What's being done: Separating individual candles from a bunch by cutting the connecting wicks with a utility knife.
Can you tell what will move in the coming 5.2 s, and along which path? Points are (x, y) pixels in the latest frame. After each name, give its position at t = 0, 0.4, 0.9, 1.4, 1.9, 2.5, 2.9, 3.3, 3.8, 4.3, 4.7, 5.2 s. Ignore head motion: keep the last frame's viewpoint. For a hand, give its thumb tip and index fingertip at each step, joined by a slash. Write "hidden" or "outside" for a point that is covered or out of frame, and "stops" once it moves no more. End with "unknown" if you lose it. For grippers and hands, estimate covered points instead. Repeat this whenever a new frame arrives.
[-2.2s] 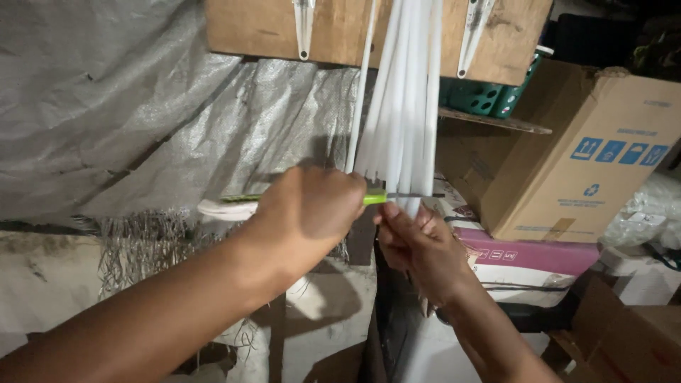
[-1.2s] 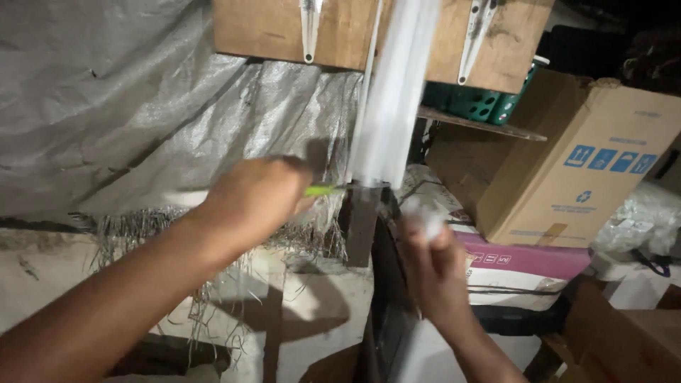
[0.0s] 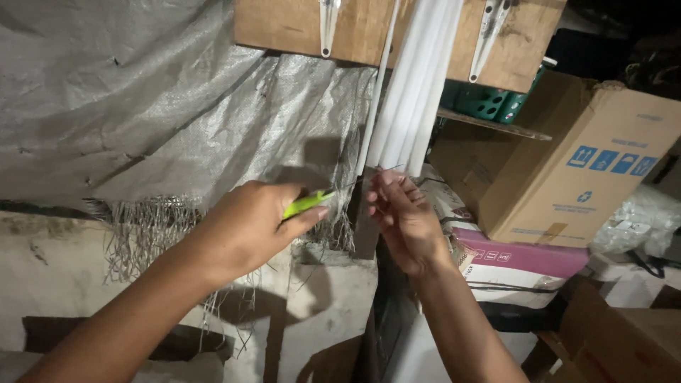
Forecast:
green and white utility knife: (301, 205) (309, 197) (326, 200) (379, 162) (366, 171) (347, 197) (339, 189) (332, 196) (300, 229) (352, 182) (327, 248) (397, 123)
left hand: (322, 217)/(308, 223) (332, 207)/(316, 208) (344, 210)/(316, 222) (405, 178)/(382, 194) (386, 194)/(369, 204) (352, 218)/(335, 223) (343, 199)/(326, 208) (342, 208)/(331, 216) (318, 253)/(295, 245) (340, 235)/(322, 224) (320, 266)/(308, 244) (406, 155)/(395, 149)
right hand: (386, 179)/(385, 181) (404, 176)/(385, 178) (408, 196)/(393, 204) (421, 198)/(394, 202) (400, 178)/(391, 182) (406, 199)/(396, 204) (416, 198)/(409, 199) (354, 280)/(358, 286) (390, 152)/(416, 149) (377, 146)/(393, 162) (394, 231)/(415, 217) (416, 133)/(416, 118)

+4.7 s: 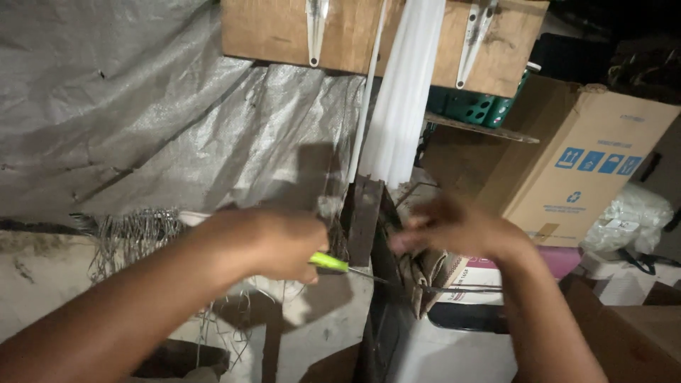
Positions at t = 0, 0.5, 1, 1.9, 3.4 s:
green and white utility knife: (321, 260) (388, 132) (391, 135) (344, 199) hidden
bunch of white candles on a stick: (401, 96) (406, 89) (403, 90) (410, 99) (403, 79)
left hand: (314, 278)/(302, 257) (398, 164)/(387, 158) (396, 154)/(379, 145) (342, 212)/(326, 214) outside
right hand: (388, 240)/(410, 224) (408, 140)/(407, 125) (399, 160)/(392, 150) (408, 189)/(412, 188) (478, 26)/(473, 11)

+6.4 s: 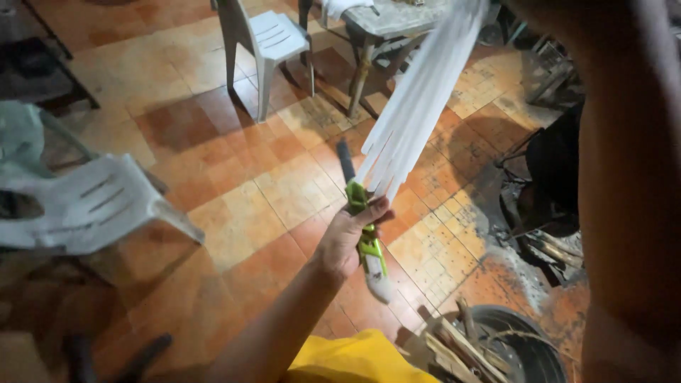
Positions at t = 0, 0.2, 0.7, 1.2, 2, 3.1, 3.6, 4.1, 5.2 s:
green and white utility knife: (362, 213) (338, 167) (338, 38) outside (366, 4) (362, 24) (362, 26) (363, 34) (373, 2)
bunch of white candles on a stick: (420, 101) (397, 64) (428, 66) (399, 15) (394, 35) (389, 31) (389, 33) (389, 30) (394, 15)
left hand: (387, 203)/(380, 191) (356, 153)/(360, 148) (359, 37)/(353, 34) outside outside/(372, 8) (367, 20)/(363, 30) (366, 23)/(361, 30) (367, 29)/(363, 40) outside/(379, 4)

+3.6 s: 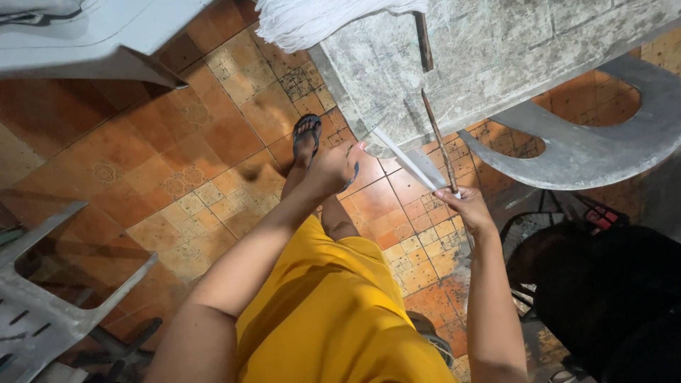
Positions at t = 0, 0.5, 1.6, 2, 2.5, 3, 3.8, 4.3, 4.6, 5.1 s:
green and white utility knife: (351, 151) (355, 149) (384, 158) (381, 158) (370, 146) (383, 118) outside outside outside outside
bunch of white candles on a stick: (419, 170) (420, 173) (432, 203) (434, 211) (432, 208) (489, 274) outside outside outside outside
left hand: (363, 147)/(346, 163) (364, 149)/(352, 157) (407, 174)/(405, 162) (406, 173)/(407, 161) (393, 156)/(394, 147) (388, 123)/(380, 114) outside outside outside outside
right hand: (432, 192)/(436, 191) (432, 192)/(435, 198) (448, 227)/(447, 231) (445, 233)/(446, 238) (438, 235)/(437, 239) (489, 299)/(487, 296) outside outside outside outside

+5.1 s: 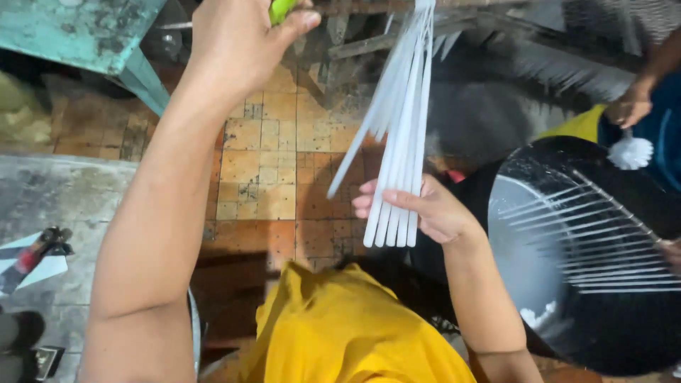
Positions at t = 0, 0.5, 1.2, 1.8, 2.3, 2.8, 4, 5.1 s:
green and white utility knife: (281, 9) outside outside outside outside outside outside outside
bunch of white candles on a stick: (399, 133) outside outside outside outside outside outside outside
right hand: (384, 198)/(364, 187) (378, 72)/(378, 64) outside outside outside outside outside outside

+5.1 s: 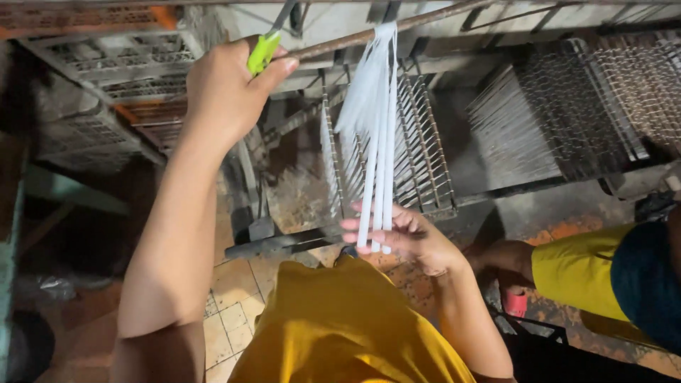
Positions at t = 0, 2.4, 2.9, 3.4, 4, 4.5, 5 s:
green and white utility knife: (263, 53) hidden hidden (381, 83) (403, 95) (371, 144) (466, 123)
bunch of white candles on a stick: (375, 133) outside outside outside outside hidden hidden
rod with a row of white candles: (429, 138) (429, 138) (429, 138) (429, 138) (429, 138) (448, 119) (577, 91)
right hand: (371, 236)/(349, 208) outside outside outside (443, 153)/(452, 135) (483, 137)/(487, 132) outside

